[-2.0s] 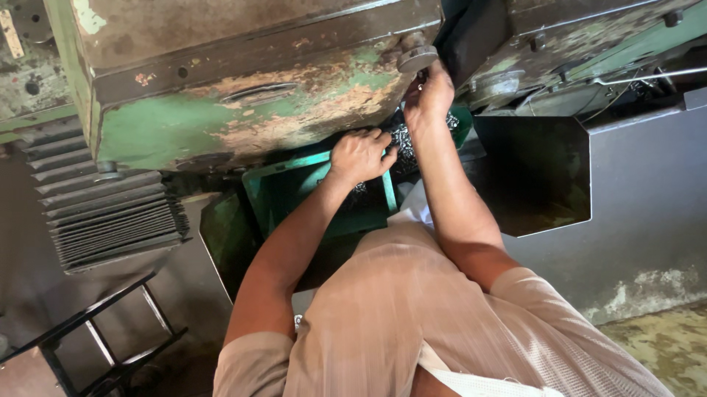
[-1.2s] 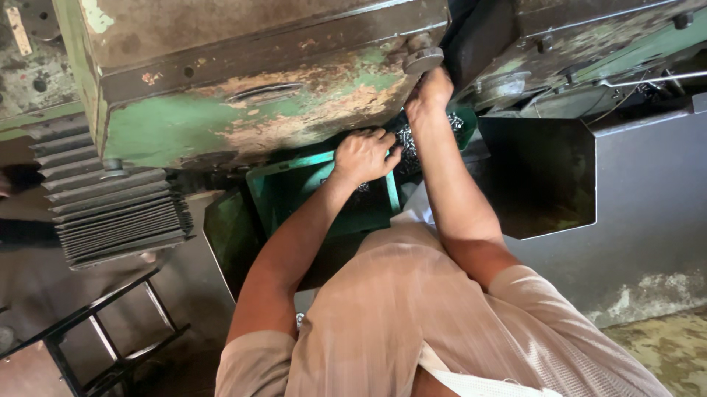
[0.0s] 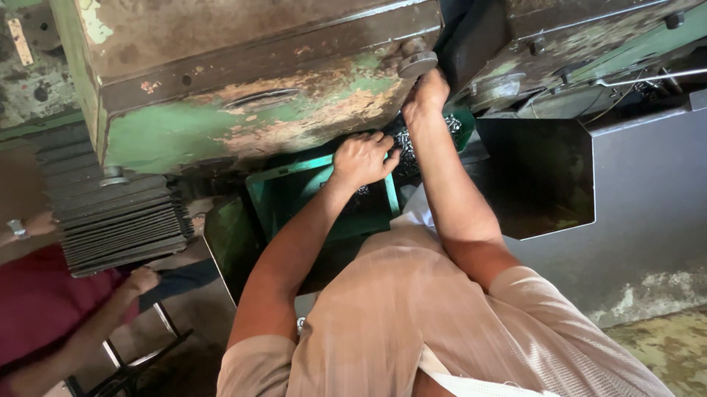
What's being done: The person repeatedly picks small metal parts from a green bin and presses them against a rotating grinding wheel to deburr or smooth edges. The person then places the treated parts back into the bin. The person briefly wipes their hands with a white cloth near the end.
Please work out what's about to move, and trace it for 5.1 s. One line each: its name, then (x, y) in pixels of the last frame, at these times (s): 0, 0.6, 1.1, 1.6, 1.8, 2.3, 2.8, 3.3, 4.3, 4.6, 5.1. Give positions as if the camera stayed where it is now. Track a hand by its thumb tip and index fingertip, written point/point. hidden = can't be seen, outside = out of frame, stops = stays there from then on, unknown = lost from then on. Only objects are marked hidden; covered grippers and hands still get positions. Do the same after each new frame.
white cloth: (415, 210) (415, 210) (415, 210) (415, 210) (415, 210) (415, 210) (412, 239) (431, 234) (490, 350) (451, 364) (470, 388)
handful of small metal parts: hidden (418, 88) (419, 152) (378, 198) (376, 202) hidden hidden hidden hidden hidden hidden
left hand: (397, 150)/(384, 149) (397, 151)/(383, 148) (388, 152)/(381, 150) (387, 152)/(392, 148) (388, 151)/(390, 147) (388, 152)/(390, 147) (389, 154)/(390, 149) (390, 156)/(390, 151) (482, 279)/(496, 269) (404, 339)/(415, 324) (455, 321)/(439, 272)
right hand: (426, 60)/(420, 52) (427, 71)/(423, 62) (426, 134)/(422, 126) (380, 184)/(374, 179) (378, 187)/(371, 183) (383, 187)/(378, 182) (435, 190)/(435, 181) (449, 233)/(453, 229) (484, 339)/(476, 291) (451, 375)/(409, 317) (489, 262)/(498, 257)

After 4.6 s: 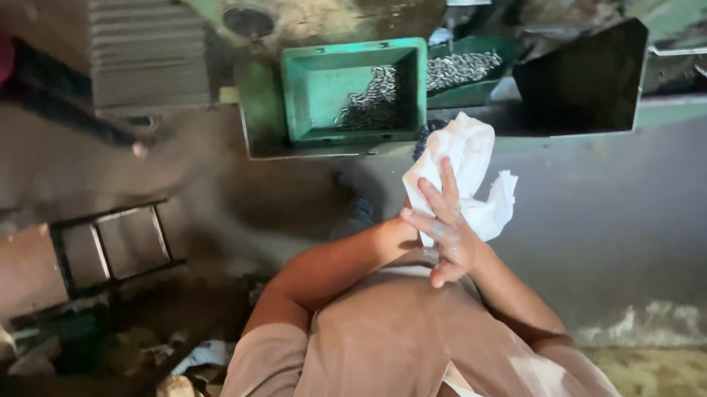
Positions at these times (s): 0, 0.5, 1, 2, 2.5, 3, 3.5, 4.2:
white cloth: (461, 171) (479, 192) (491, 198) (485, 208) (446, 193) (439, 196) (445, 169) (451, 183)
left hand: (390, 258)/(409, 225) (454, 230)/(450, 170) (382, 311)/(423, 201) (470, 217)/(486, 211) (462, 190)/(447, 206) (459, 177)/(464, 196) (460, 157)/(465, 183) (454, 189)/(469, 202)
right hand: (436, 284)/(405, 214) (506, 185)/(517, 181) (552, 210)/(577, 199) (476, 242)/(464, 200) (428, 204)/(449, 195) (425, 201)/(445, 193) (430, 192)/(466, 186) (431, 194)/(474, 191)

